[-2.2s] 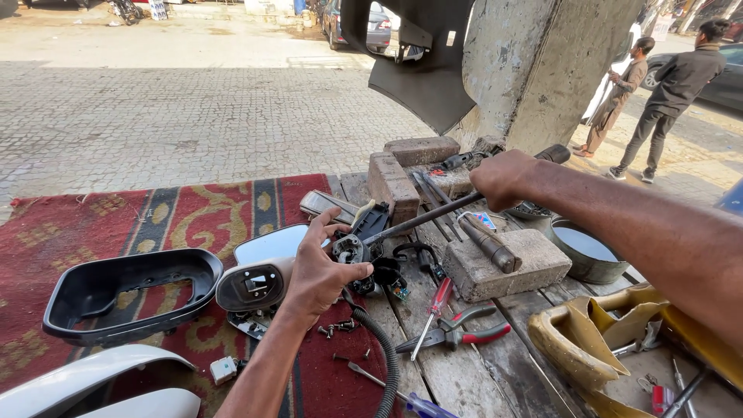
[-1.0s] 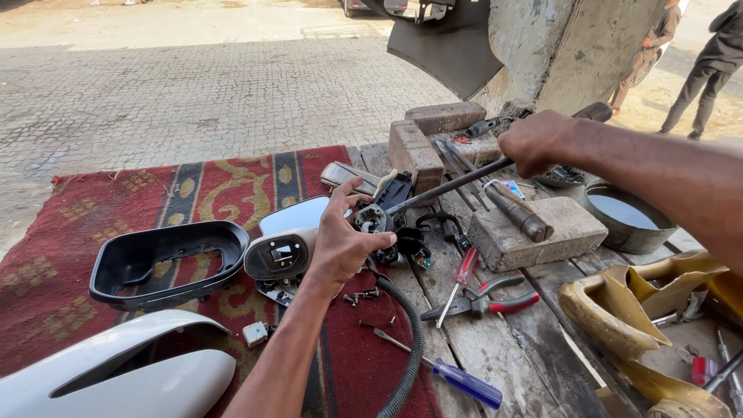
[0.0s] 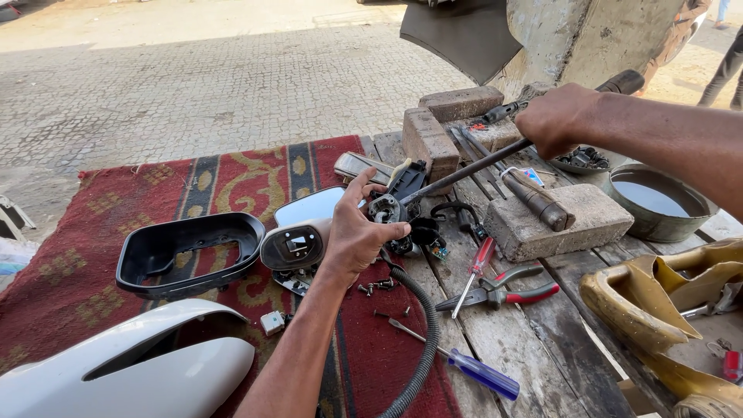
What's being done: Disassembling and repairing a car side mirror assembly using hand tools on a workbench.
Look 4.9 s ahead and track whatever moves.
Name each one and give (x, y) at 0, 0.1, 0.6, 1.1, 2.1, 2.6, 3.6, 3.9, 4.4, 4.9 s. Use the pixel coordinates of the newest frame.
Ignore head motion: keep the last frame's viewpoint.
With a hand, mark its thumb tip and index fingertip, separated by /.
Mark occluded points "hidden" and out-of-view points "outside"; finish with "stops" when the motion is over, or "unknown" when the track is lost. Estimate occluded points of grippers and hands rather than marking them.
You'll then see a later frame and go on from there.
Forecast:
long soldering iron with wooden handle: (515, 146) (516, 147) (517, 152) (560, 136) (512, 157) (527, 171) stops
long soldering iron with wooden handle: (507, 178) (507, 178) (507, 178) (507, 178) (507, 178) (518, 175) (526, 185) (529, 184) (534, 197) (546, 197)
left hand: (408, 228)/(368, 169) (408, 227)/(369, 169) (408, 229)/(368, 171) (405, 232)/(360, 173) (405, 229)/(361, 173) (404, 231)/(361, 175) (407, 228)/(366, 173) (404, 232)/(361, 174) (403, 235)/(358, 168) (398, 241)/(366, 171)
right hand: (555, 141)/(546, 144) (553, 142)/(545, 144) (550, 147)/(543, 147) (565, 149)/(577, 149) (510, 159)/(527, 171) (507, 182)/(520, 183) (530, 202)/(532, 190) (529, 199)/(542, 194) (544, 217)/(556, 215) (564, 211)/(570, 217)

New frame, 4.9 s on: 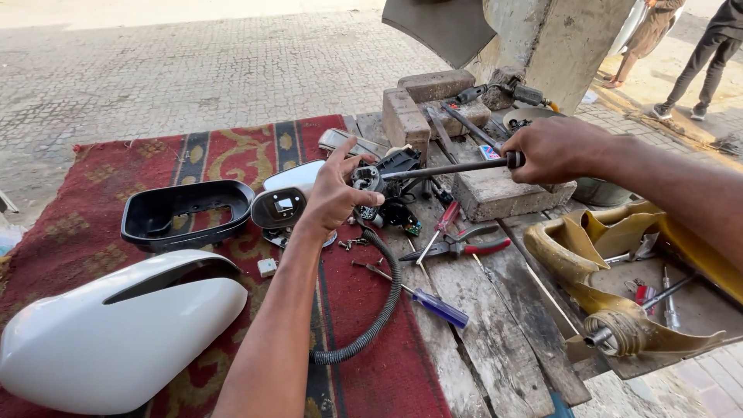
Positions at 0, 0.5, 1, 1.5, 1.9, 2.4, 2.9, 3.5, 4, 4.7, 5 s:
long soldering iron with wooden handle: (503, 161) (496, 146) (497, 149) (496, 147) (495, 148) (496, 148) (495, 147) (495, 149) (496, 147) (503, 138) (501, 139)
right hand: (517, 173)/(523, 178) (507, 158)/(502, 156) (512, 161)/(516, 160) (512, 158)/(513, 155) (510, 159)/(510, 157) (512, 156)/(512, 155) (510, 156)/(509, 153) (511, 160)/(508, 156) (511, 152)/(515, 154) (516, 147)/(527, 147) (519, 144)/(521, 149)

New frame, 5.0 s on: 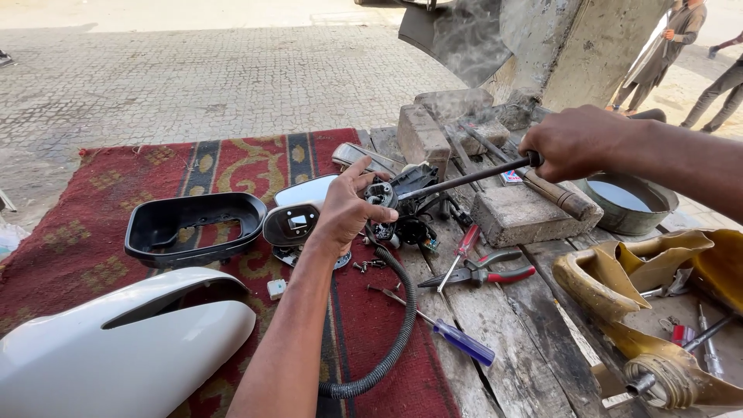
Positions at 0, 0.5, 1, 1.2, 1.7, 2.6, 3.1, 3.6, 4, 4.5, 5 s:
right hand: (545, 167)/(547, 173) (544, 172)/(534, 175) (542, 174)/(535, 177) (540, 174)/(532, 177) (542, 172)/(530, 175) (545, 162)/(537, 156) (547, 165)/(552, 170) (554, 165)/(547, 173) (551, 167)/(548, 173) (552, 169)/(541, 173) (553, 170)/(538, 173)

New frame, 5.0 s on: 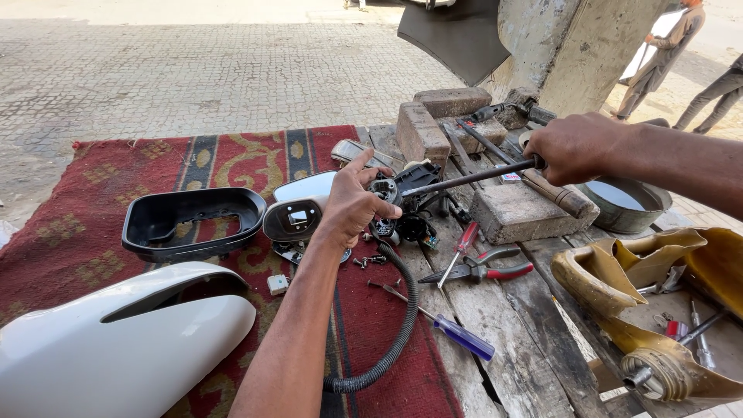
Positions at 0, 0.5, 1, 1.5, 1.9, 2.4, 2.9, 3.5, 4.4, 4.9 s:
right hand: (552, 169)/(537, 172) (552, 170)/(542, 176) (544, 178)/(543, 176) (543, 178)/(540, 176) (543, 180)/(535, 176) (543, 179)/(538, 175) (556, 166)/(557, 171) (553, 168)/(549, 174) stops

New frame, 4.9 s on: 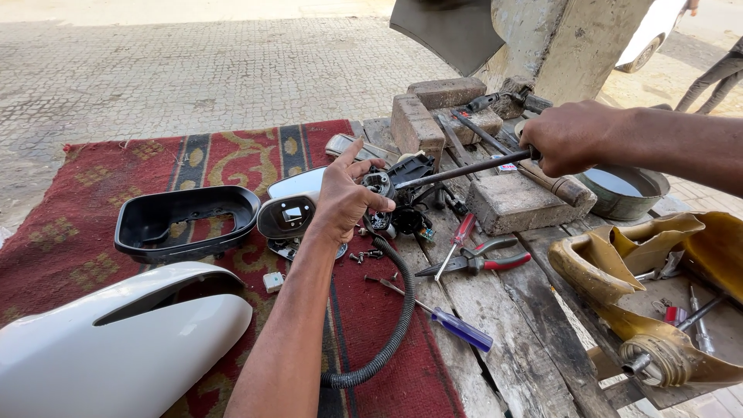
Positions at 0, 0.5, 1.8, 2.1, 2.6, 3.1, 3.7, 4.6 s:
long soldering iron with wooden handle: (525, 154) (524, 156) (522, 157) (521, 159) (519, 158) (519, 164) (550, 126) (503, 160)
right hand: (552, 159)/(541, 165) (550, 160)/(540, 165) (546, 162)/(537, 168) (544, 165)/(534, 171) (536, 169)/(530, 165) (533, 178)/(530, 176) (551, 147)/(554, 153) (471, 238)/(453, 244)

